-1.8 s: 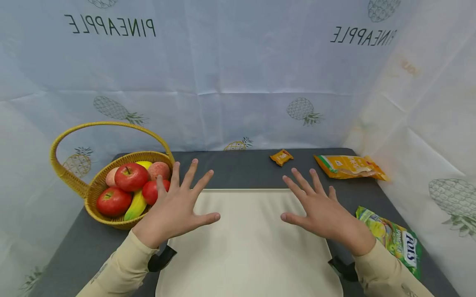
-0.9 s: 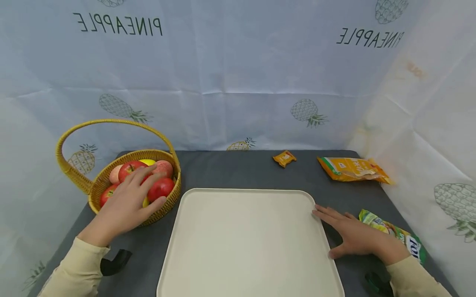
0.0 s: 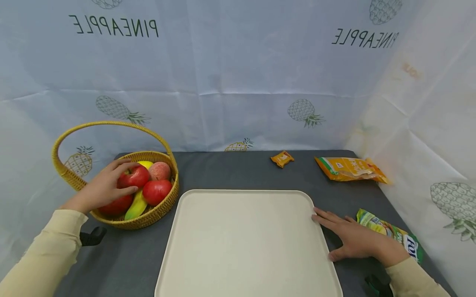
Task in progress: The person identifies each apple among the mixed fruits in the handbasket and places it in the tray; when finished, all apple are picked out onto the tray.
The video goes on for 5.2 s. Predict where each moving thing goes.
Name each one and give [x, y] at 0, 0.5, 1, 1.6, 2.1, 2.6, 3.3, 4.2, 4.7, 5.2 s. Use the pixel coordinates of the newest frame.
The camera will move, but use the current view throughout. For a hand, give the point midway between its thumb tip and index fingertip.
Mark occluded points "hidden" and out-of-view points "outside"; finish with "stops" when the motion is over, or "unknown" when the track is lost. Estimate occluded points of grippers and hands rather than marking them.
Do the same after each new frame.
red apple: [133, 177] [134, 177] [129, 166] [164, 177] [186, 208] [194, 226] [196, 229] stops
left hand: [135, 179] [136, 179] [133, 171] [168, 184] [192, 218] [198, 238] [201, 240] [200, 235] [166, 202] [134, 191]

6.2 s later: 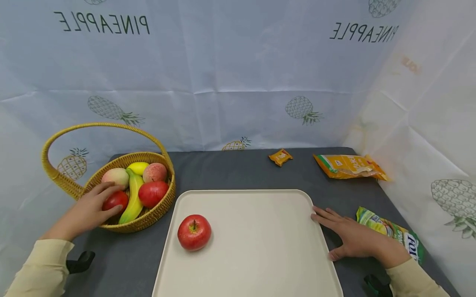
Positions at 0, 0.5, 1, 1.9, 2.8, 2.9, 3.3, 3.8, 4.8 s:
red apple: [114, 203] [114, 203] [115, 199] [177, 180] [249, 217] [251, 220] [252, 223] stops
left hand: [120, 201] [120, 205] [119, 199] [183, 183] [256, 226] [257, 229] [259, 234] [260, 236] [180, 189]

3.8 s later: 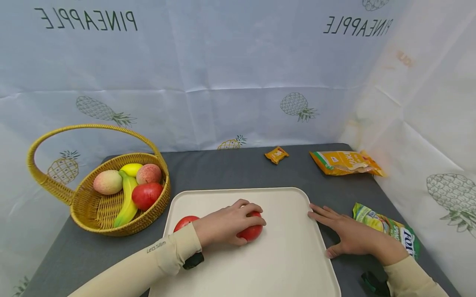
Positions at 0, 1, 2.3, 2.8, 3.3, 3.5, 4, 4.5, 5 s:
red apple: [147, 196] [147, 196] [148, 194] [147, 193] [170, 172] [195, 172] [268, 200] [294, 220] [301, 230]
left hand: [256, 236] [173, 191] [150, 194] [150, 194] [172, 178] [200, 178] [273, 208] [302, 228] [309, 240]

